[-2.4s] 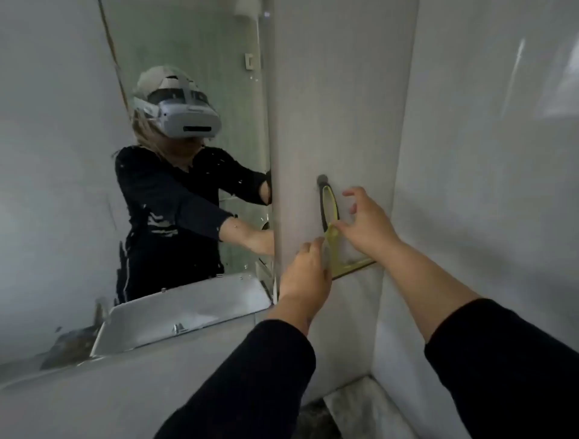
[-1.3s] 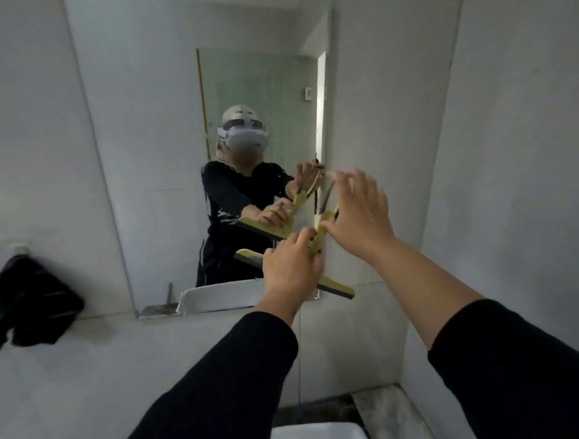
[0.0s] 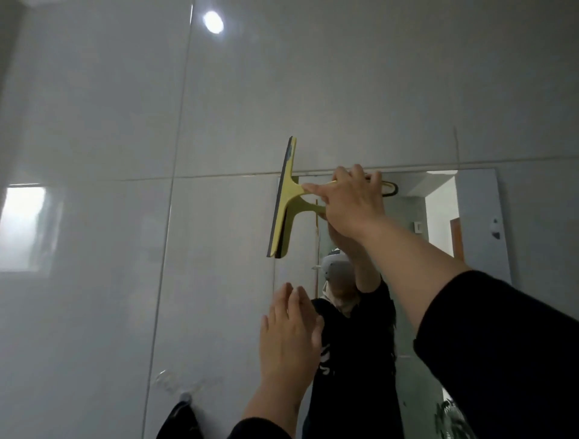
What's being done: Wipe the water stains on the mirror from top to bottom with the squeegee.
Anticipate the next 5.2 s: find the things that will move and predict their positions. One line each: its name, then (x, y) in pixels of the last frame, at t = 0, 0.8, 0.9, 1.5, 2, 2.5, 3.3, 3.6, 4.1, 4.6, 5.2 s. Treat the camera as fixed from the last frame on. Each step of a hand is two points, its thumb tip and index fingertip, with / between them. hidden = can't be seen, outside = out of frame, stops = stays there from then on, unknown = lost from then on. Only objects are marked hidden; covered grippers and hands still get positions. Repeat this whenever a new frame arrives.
yellow squeegee: (300, 190) (391, 197) (411, 194) (465, 236) (373, 252) (327, 274) (468, 289) (481, 316) (380, 340) (326, 359) (432, 353)
left hand: (322, 316)/(293, 280) (328, 330)/(296, 284) (328, 331)/(295, 285) (329, 332)/(295, 289) (329, 332)/(295, 289) (318, 336)/(275, 293) (334, 365)/(304, 300) (335, 366)/(305, 301) (307, 322)/(294, 297) (301, 356)/(292, 324) (298, 381)/(291, 328)
right hand: (330, 190)/(302, 175) (431, 204)/(393, 183) (454, 208)/(417, 182) (463, 252)/(463, 222) (366, 265)/(375, 238) (345, 300)/(324, 266) (493, 320)/(464, 284) (493, 343)/(475, 305) (375, 366)/(381, 329) (348, 395)/(325, 351) (451, 377)/(429, 344)

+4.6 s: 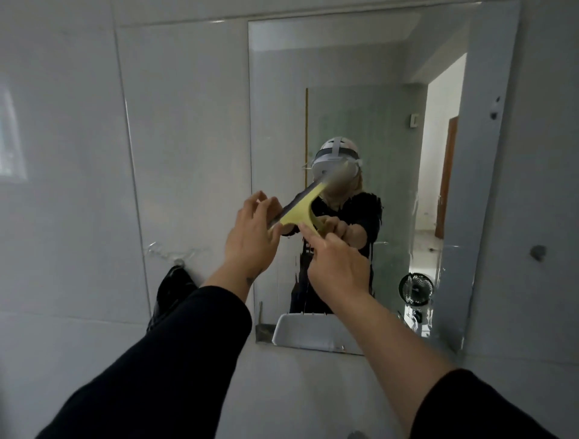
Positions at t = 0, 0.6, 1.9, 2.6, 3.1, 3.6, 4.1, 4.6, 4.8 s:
yellow squeegee: (303, 222) (407, 213) (284, 257) (379, 247) (422, 288) (336, 308) (308, 320) (387, 334) (410, 349)
left hand: (280, 222)/(271, 196) (278, 245)/(271, 200) (261, 245)/(268, 199) (283, 252)/(269, 202) (280, 250)/(269, 203) (284, 251)/(270, 203) (288, 254)/(270, 210) (303, 315)/(290, 273) (300, 316)/(289, 273)
right hand: (322, 249)/(303, 215) (416, 229)/(401, 204) (306, 266)/(277, 235) (396, 261)/(371, 235) (422, 308)/(418, 275) (332, 328)/(334, 296) (337, 353)/(308, 313) (410, 356)/(383, 317) (423, 368)/(403, 331)

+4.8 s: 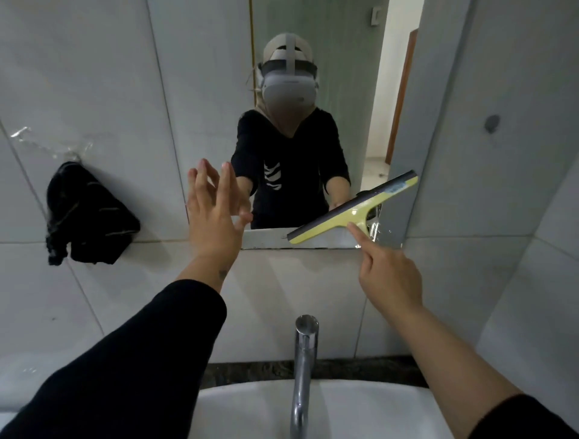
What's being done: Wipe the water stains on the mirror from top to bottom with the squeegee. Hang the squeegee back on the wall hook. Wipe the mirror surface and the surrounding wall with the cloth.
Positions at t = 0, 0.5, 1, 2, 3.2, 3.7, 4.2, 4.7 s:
yellow squeegee: (357, 224) (359, 236) (360, 276) (550, 233) (500, 187) (495, 195) (495, 195) hidden
left hand: (242, 214)/(223, 163) (244, 213)/(222, 162) (245, 211)/(223, 162) (449, 262)/(485, 230) (459, 245)/(465, 212) (290, 245)/(294, 233) (75, 217)/(69, 193) (68, 209)/(55, 175)
right hand: (369, 249)/(352, 216) (363, 261)/(352, 229) (362, 293)/(354, 263) (511, 230)/(505, 209) (481, 178)/(506, 130) (317, 231)/(314, 214) (129, 207)/(123, 186) (101, 196)/(80, 172)

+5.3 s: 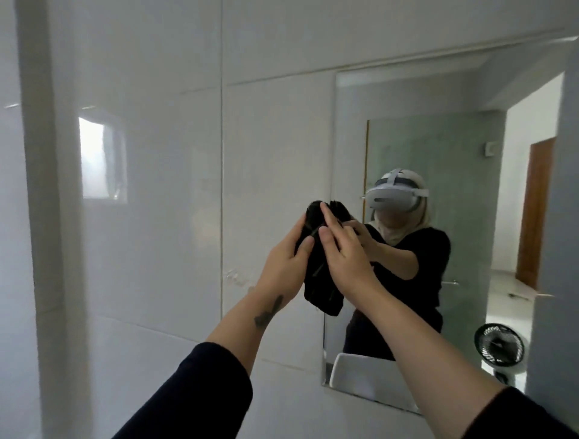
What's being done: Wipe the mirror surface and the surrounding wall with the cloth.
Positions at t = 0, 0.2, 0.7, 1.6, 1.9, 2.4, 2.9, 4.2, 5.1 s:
black striped cloth: (319, 261) (356, 177) (364, 90) outside outside (536, 140) (380, 122) outside (389, 194)
left hand: (310, 236)/(313, 208) (329, 195)/(323, 173) (368, 212)/(342, 165) (377, 215)/(341, 165) (373, 218)/(341, 166) (370, 217)/(338, 167) (368, 215)/(341, 166) (362, 243)/(327, 201) (350, 243)/(322, 208)
right hand: (322, 225)/(320, 200) (351, 160)/(358, 131) (331, 102)/(337, 58) (577, 50)/outside outside (499, 127)/(540, 87) (348, 123)/(357, 83) outside (367, 205)/(376, 169)

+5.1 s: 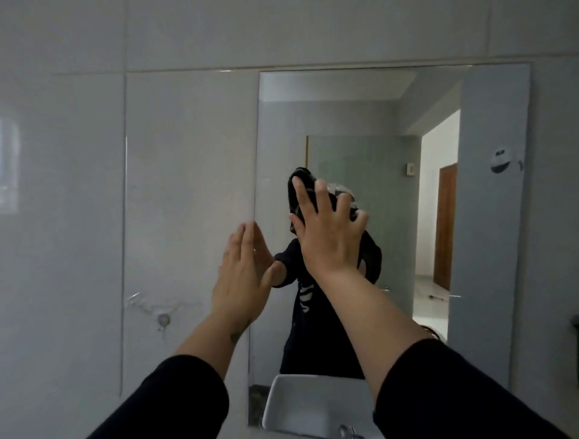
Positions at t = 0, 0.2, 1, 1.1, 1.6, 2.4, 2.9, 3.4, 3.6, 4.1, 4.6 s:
black striped cloth: (317, 204) (277, 227) (417, 271) (450, 275) (477, 345) (278, 310) (326, 361) (421, 364) (468, 378) outside outside
left hand: (277, 258)/(246, 219) (245, 278)/(222, 238) (270, 304)/(252, 248) (270, 305)/(252, 249) (265, 310)/(251, 248) (240, 344)/(221, 290) (263, 377)/(245, 319) (273, 373)/(245, 320) stops
right hand: (294, 215)/(303, 177) (259, 244)/(257, 206) (394, 274)/(405, 239) (424, 273)/(444, 239) (457, 341)/(488, 320) (257, 337)/(249, 290) (304, 376)/(303, 336) (400, 368)/(419, 333) (448, 372)/(477, 343) outside/(494, 413) outside/(364, 412)

